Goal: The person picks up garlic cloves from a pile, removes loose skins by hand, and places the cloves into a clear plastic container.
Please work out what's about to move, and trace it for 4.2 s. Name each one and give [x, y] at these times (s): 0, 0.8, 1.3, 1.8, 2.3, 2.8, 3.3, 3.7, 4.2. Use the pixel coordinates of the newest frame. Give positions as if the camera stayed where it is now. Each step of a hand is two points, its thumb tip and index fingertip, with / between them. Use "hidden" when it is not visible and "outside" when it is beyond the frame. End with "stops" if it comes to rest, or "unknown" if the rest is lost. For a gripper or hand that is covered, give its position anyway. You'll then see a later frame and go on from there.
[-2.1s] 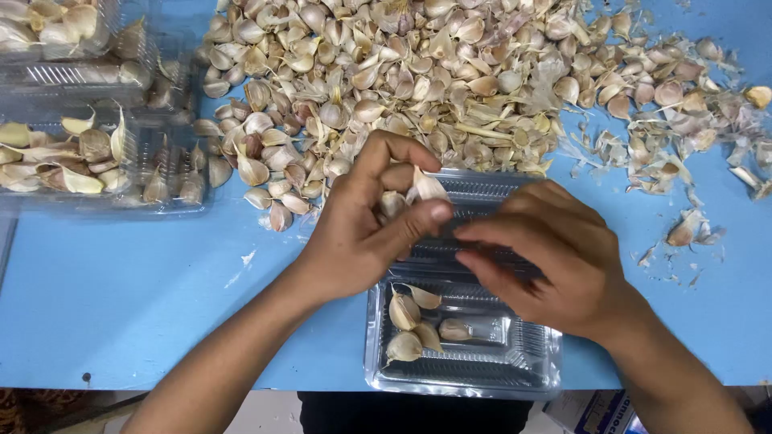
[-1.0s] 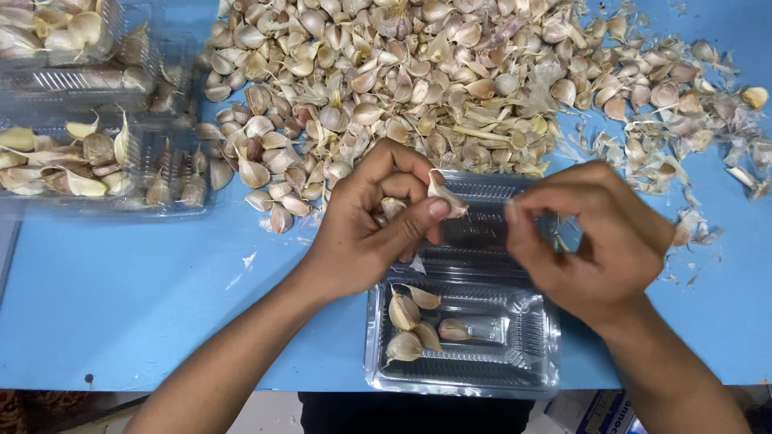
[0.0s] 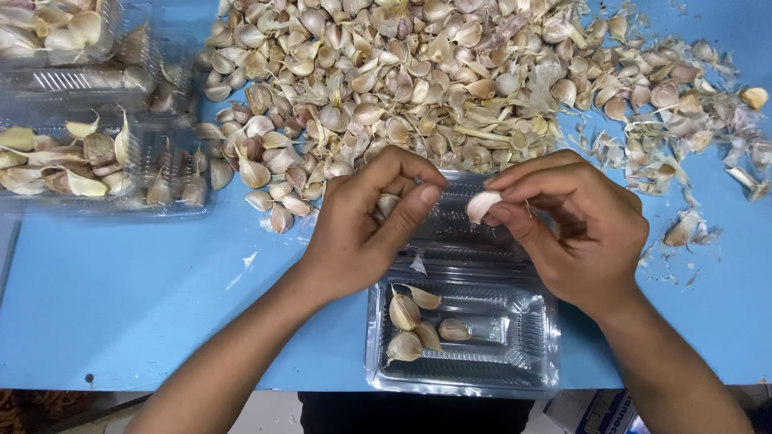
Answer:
garlic clove: [482, 206] [450, 355] stops
garlic clove: [387, 206] [381, 225] [377, 237] [397, 243] [418, 249] [481, 200] [471, 202] [477, 209] [487, 220]
garlic clove: hidden hidden [385, 202] [389, 210] [392, 217] [396, 225] [391, 220] [397, 230] [394, 224]
left hand: [434, 192]/[436, 188] [403, 169]/[408, 168] [378, 159]/[419, 178] [412, 189]/[437, 206] [406, 185]/[434, 196] [461, 228]/[448, 191] [455, 220]/[444, 174] [463, 230]/[456, 188] [459, 227]/[452, 189]
right hand: [501, 204]/[513, 196] [448, 353]/[446, 357] [431, 278]/[426, 251] [420, 289]/[416, 286] [444, 269]/[453, 265] [519, 200]/[523, 199] [511, 213]/[513, 213] [527, 206]/[522, 201] [502, 221]/[499, 192]

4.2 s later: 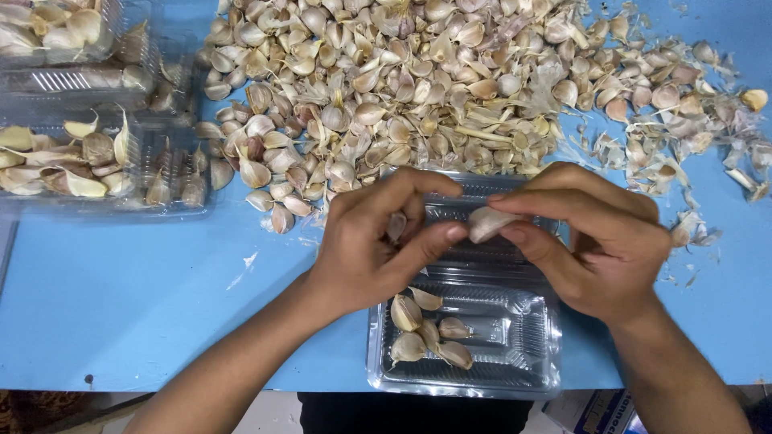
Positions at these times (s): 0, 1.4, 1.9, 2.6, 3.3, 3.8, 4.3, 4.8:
garlic clove: [490, 223] [441, 314] stops
garlic clove: [396, 227] [429, 225] [474, 214] [476, 221] [481, 235] [486, 263] [491, 338] [491, 338]
left hand: [461, 230]/[454, 191] [459, 235]/[480, 181] [457, 233]/[464, 195] [448, 234]/[448, 231] [450, 239]/[461, 260] [470, 273]/[465, 253] [471, 280]/[489, 249] [442, 236]/[478, 167]
right hand: [505, 224]/[501, 195] [447, 265]/[451, 232] [501, 220]/[502, 204] [510, 233]/[496, 236] [524, 246]/[501, 252] [580, 127]/[576, 120] [558, 140]/[556, 126] [429, 284]/[434, 263]

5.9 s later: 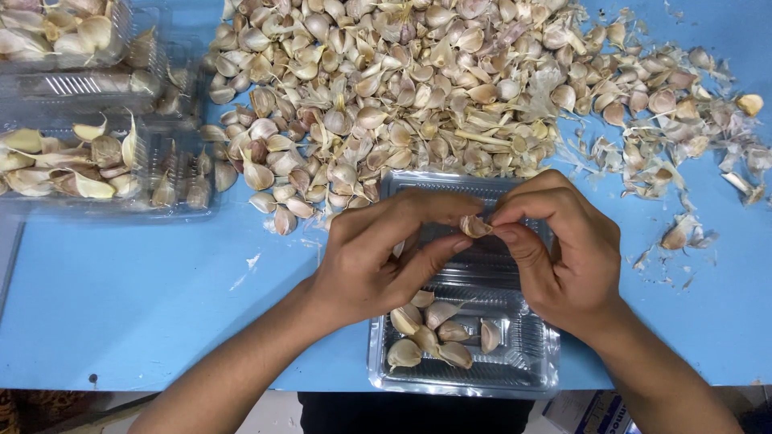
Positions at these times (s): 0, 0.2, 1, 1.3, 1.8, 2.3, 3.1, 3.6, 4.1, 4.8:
small brownish garlic clove: [475, 227] [476, 231] [482, 228] [484, 228] [501, 211] [468, 311] [472, 329] stops
garlic clove: hidden hidden hidden hidden hidden hidden [459, 233] [470, 223] [467, 224] [446, 209]
left hand: [464, 242]/[467, 209] [465, 245]/[465, 222] [433, 224]/[441, 217] [453, 232]/[459, 195] [416, 184]/[410, 191] [327, 168]/[357, 113] [473, 256]/[491, 190] [459, 242]/[478, 179] [464, 234]/[474, 201] [446, 217]/[451, 187]
right hand: [504, 220]/[500, 215] [504, 224]/[500, 219] [513, 226]/[508, 218] [513, 221]/[504, 217] [531, 210]/[527, 205] [480, 313]/[480, 314] [474, 243]/[473, 218] [483, 237]/[497, 201] [486, 235]/[495, 224] [515, 235]/[524, 232]

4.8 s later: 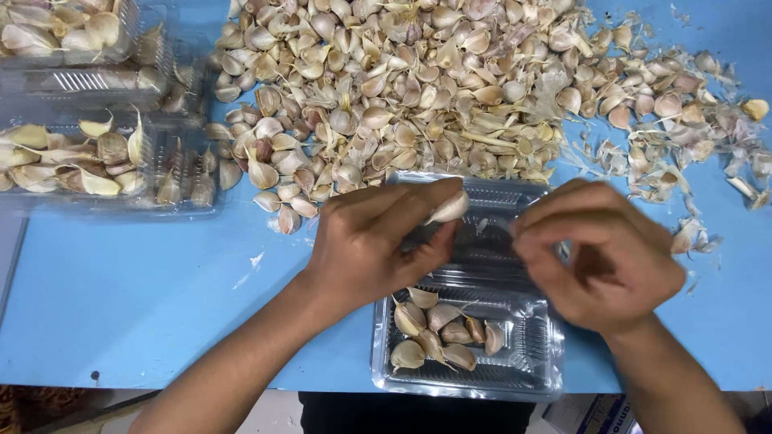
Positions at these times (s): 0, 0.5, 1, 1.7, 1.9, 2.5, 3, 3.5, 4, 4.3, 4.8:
garlic clove: [450, 209] [460, 210] [466, 215] [465, 219] [468, 221] [464, 215] [492, 301] [483, 312] stops
left hand: [450, 216]/[456, 186] [454, 229]/[466, 192] [457, 229]/[463, 207] [463, 229]/[453, 217] [465, 234]/[458, 219] [463, 231]/[464, 209] [490, 303]/[493, 296] [470, 280]/[461, 270] [307, 225]/[307, 129] [308, 214]/[305, 165] [265, 176]/[297, 150]
right hand: [520, 235]/[529, 232] [587, 141]/[585, 103] [485, 233]/[502, 212] [495, 229]/[495, 217] [497, 228]/[501, 222] [605, 137]/[605, 147] [573, 138]/[588, 94] [566, 142]/[567, 115] [560, 143]/[558, 123] [558, 140]/[556, 124] [552, 142]/[549, 128]

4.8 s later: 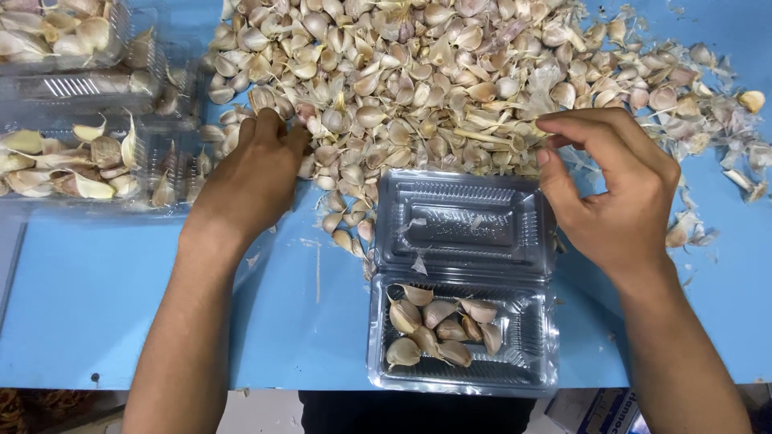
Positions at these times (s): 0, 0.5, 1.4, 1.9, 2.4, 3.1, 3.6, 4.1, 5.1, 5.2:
large pale garlic clove: hidden hidden [276, 121] [277, 116] hidden hidden hidden hidden [408, 240] [400, 230]
small bunch of garlic cloves: hidden hidden [294, 138] [295, 130] [295, 121] [296, 116] [296, 112] [291, 129] hidden hidden
left hand: [263, 177]/[294, 151] [311, 137]/[312, 132] [267, 78]/[294, 79] [328, 122]/[301, 76] [324, 119]/[328, 87] [314, 105]/[304, 100] [302, 114]/[299, 88] [305, 132]/[300, 117] [456, 248]/[484, 192] [452, 238]/[475, 189]
right hand: [546, 140]/[543, 125] [537, 146]/[536, 128] [480, 201]/[471, 179] [486, 201]/[475, 181] [483, 202]/[474, 183] [481, 204]/[472, 185] [483, 202]/[472, 185] [484, 204]/[474, 186] [458, 260]/[464, 227] [464, 251]/[473, 223]

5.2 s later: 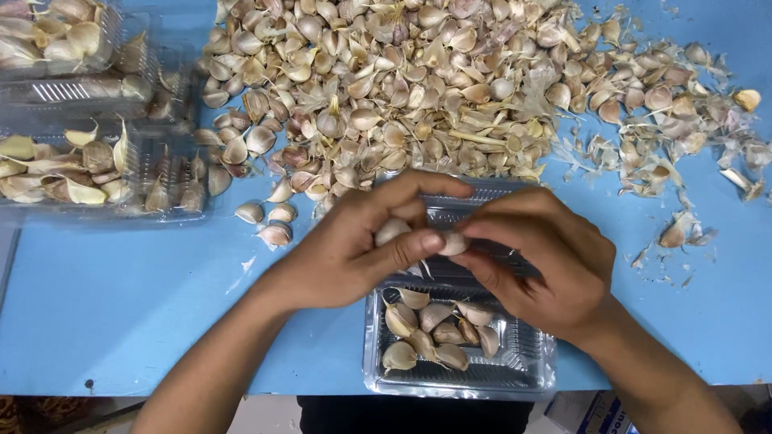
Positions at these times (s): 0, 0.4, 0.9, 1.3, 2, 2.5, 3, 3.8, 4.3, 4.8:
garlic clove: [451, 242] [461, 221] [467, 211] [463, 207] [463, 283] [450, 315] [446, 325] stops
large pale garlic clove: [392, 234] [268, 134] [265, 131] [359, 207] [370, 199] [401, 188] [406, 198] [450, 233] [452, 225] [453, 225]
left hand: [443, 241]/[466, 191] [318, 119]/[317, 101] [307, 102]/[317, 93] [424, 219]/[424, 188] [358, 226]/[395, 203] [427, 213]/[418, 173] [433, 230]/[428, 178] [453, 269]/[451, 211] [448, 252]/[457, 198] [448, 255]/[455, 198]
right hand: [456, 255]/[465, 227] [469, 227]/[485, 202] [476, 219]/[484, 194] [468, 219]/[484, 201] [469, 290]/[461, 273] [455, 321]/[453, 309] [452, 321]/[464, 312] [475, 240]/[476, 218] [476, 234]/[485, 216] [479, 237]/[486, 231]

